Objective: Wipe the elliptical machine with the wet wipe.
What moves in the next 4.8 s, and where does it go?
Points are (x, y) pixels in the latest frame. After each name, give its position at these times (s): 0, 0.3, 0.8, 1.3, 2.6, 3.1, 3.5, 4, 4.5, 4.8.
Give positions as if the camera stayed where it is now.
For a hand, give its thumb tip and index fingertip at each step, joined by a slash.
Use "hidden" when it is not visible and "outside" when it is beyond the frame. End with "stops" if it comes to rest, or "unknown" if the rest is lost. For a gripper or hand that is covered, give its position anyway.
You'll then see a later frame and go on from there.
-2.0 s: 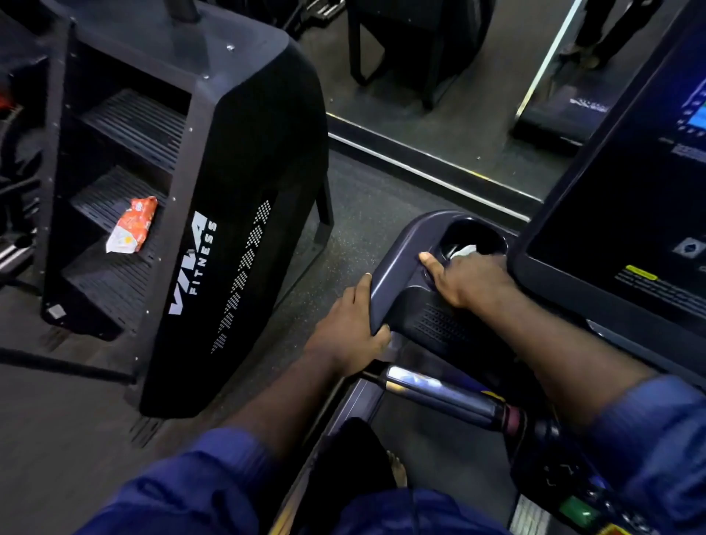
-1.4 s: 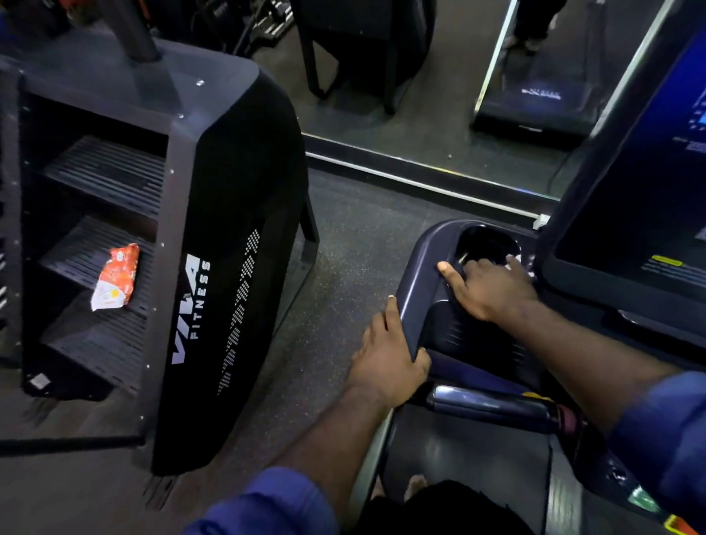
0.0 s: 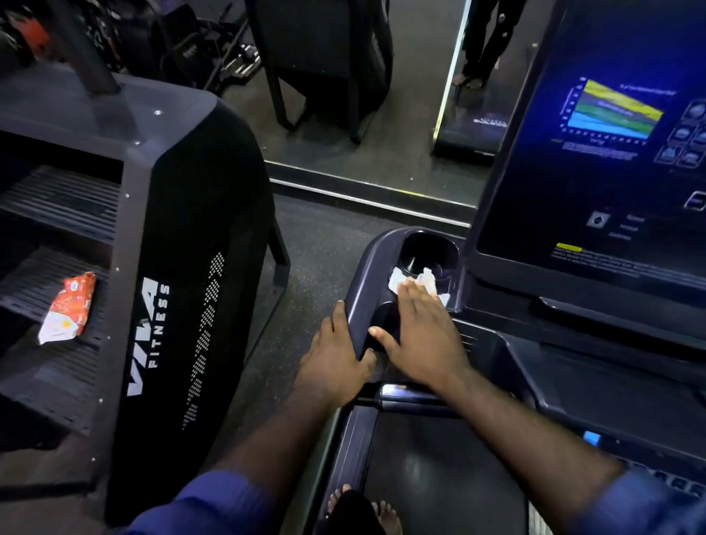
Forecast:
white wet wipe: (417, 285) (415, 287) (435, 286) (392, 334) (422, 353) (449, 365) (400, 341) (441, 355) (491, 372) (488, 403)
left hand: (373, 349)/(338, 300) (375, 348)/(338, 300) (375, 350)/(340, 298) (371, 341)/(340, 300) (372, 327)/(342, 299) (372, 328)/(337, 299) (373, 329)/(339, 300) (373, 332)/(338, 303) (379, 345)/(351, 304) (381, 349)/(359, 305)
right hand: (374, 322)/(403, 281) (375, 325)/(405, 293) (378, 330)/(427, 291) (408, 365)/(386, 353) (436, 363)/(438, 362) (451, 369)/(469, 361) (410, 344)/(409, 340) (510, 374)/(516, 371) (516, 378)/(505, 374) (500, 401)/(489, 392)

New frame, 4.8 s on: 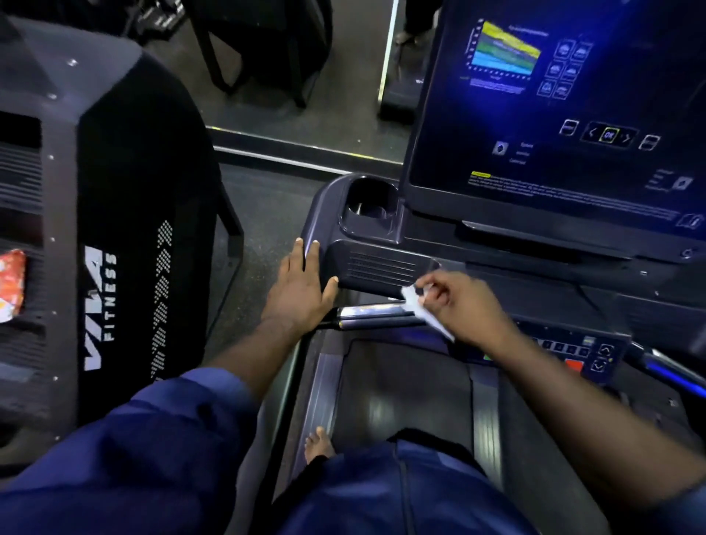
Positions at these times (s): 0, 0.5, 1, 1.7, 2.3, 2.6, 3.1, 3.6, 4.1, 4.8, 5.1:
white wet wipe: (424, 310) (418, 301) (353, 305) (353, 310) (423, 306) (413, 304) (388, 317) (390, 327) (355, 317) (418, 325) (426, 318)
left hand: (335, 279)/(312, 245) (337, 282)/(315, 253) (318, 272)/(315, 255) (321, 273)/(317, 258) (324, 272)/(317, 256) stops
right hand: (432, 307)/(424, 301) (429, 339)/(409, 302) (341, 337)/(332, 310) (351, 360)/(347, 315) (394, 347)/(419, 308) (409, 346)/(406, 304) (400, 357)/(383, 321) (387, 324)/(395, 314) (362, 333)/(363, 317) (405, 335)/(418, 316) (424, 330)/(432, 326)

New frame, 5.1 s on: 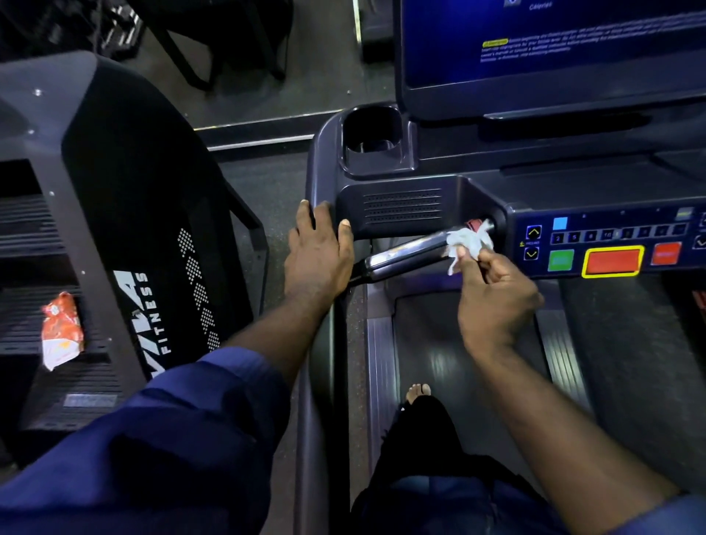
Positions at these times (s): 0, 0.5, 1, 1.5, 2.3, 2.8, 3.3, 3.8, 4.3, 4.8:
white wet wipe: (469, 242) (438, 232) (451, 222) (383, 244) (300, 348) (300, 317) (299, 268) (299, 269) (307, 296) (294, 350)
left hand: (343, 225)/(329, 212) (347, 223)/(329, 209) (346, 225)/(329, 212) (320, 241)/(297, 236) (349, 390)/(309, 403) (346, 391)/(310, 402) (345, 390)/(307, 401) (347, 388)/(311, 403) (346, 388)/(309, 404) (361, 456)/(306, 437)
right hand: (469, 256)/(477, 250) (444, 270)/(424, 244) (466, 251)/(452, 221) (400, 277)/(384, 264) (324, 357)/(300, 349) (321, 341)/(299, 341) (297, 284)/(316, 279) (306, 289)/(288, 265) (333, 336)/(293, 295) (298, 374)/(287, 360)

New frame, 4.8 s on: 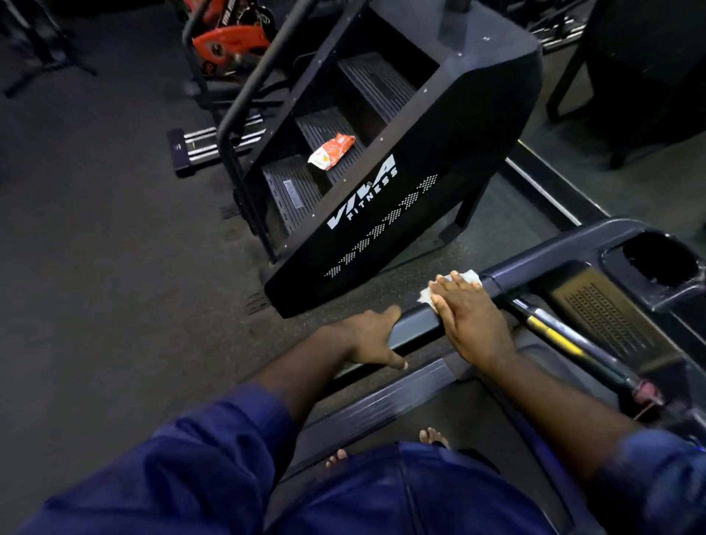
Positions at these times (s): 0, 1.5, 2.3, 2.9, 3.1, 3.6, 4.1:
white wet wipe: (449, 287) (462, 285) (411, 312) (340, 343) (391, 320) (359, 336) (349, 340)
left hand: (408, 368)/(395, 326) (379, 369)/(359, 342) (305, 410)/(300, 368) (307, 411)/(302, 368) (308, 408)/(300, 369) (274, 430)/(275, 382) (194, 362)/(258, 384)
right hand: (439, 297)/(435, 288) (432, 296)/(443, 279) (375, 321)/(404, 304) (321, 364)/(338, 328) (373, 340)/(388, 310) (343, 354)/(356, 317) (312, 362)/(334, 333)

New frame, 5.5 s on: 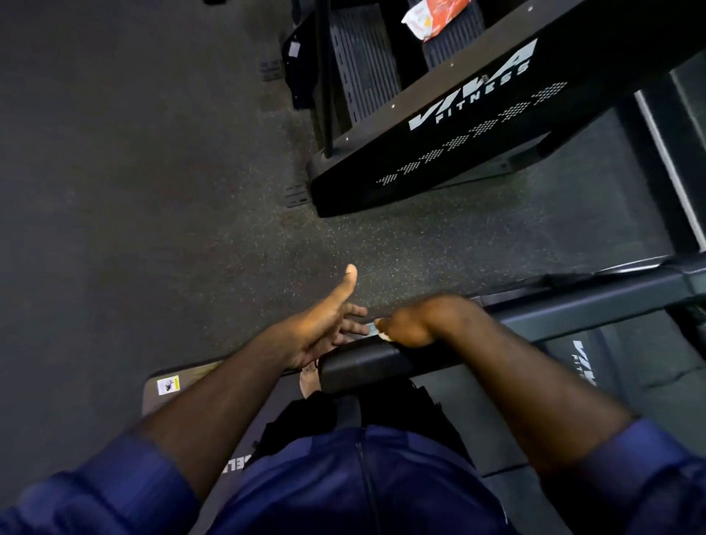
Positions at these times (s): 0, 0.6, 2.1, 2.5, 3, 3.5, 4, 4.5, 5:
white wet wipe: (382, 330) (481, 331) (634, 323) (638, 320) (613, 327) (562, 340) (531, 349) (527, 346) (530, 340)
left hand: (360, 266)/(368, 315) (465, 257)/(442, 304) (614, 314)/(558, 303) (620, 317)/(550, 302) (637, 328)/(549, 299) (628, 324)/(547, 300) (631, 327)/(547, 300) (643, 331)/(546, 308) (625, 324)/(543, 302)
right hand: (378, 331)/(384, 332) (476, 310)/(479, 320) (641, 319)/(587, 299) (645, 320)/(603, 298) (609, 329)/(569, 306) (585, 343)/(559, 319) (568, 353)/(531, 323) (537, 350)/(529, 339) (548, 350)/(535, 333)

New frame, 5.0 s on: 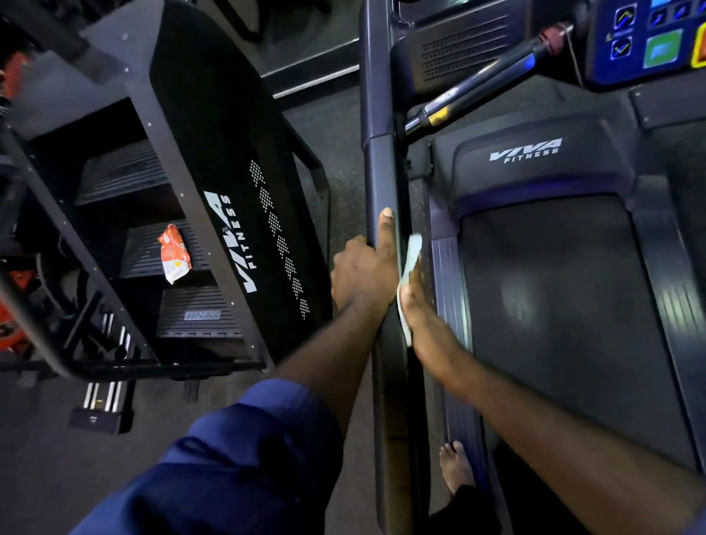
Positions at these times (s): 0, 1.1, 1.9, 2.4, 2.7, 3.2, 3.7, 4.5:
white wet wipe: (408, 278) (424, 451) (405, 495) (432, 427) (423, 337) (418, 252) (414, 205) (410, 294)
left hand: (390, 208)/(379, 253) (421, 310)/(365, 312) (422, 323)/(373, 323) (421, 315)/(368, 314) (417, 260)/(372, 263) (410, 207)/(374, 225) (413, 206)/(373, 221) (369, 266)/(380, 263)
right hand: (408, 275)/(411, 262) (420, 461)/(421, 412) (425, 469)/(386, 473) (419, 410)/(400, 410) (412, 314)/(396, 329) (407, 234)/(390, 251) (404, 195)/(393, 210) (398, 302)/(410, 268)

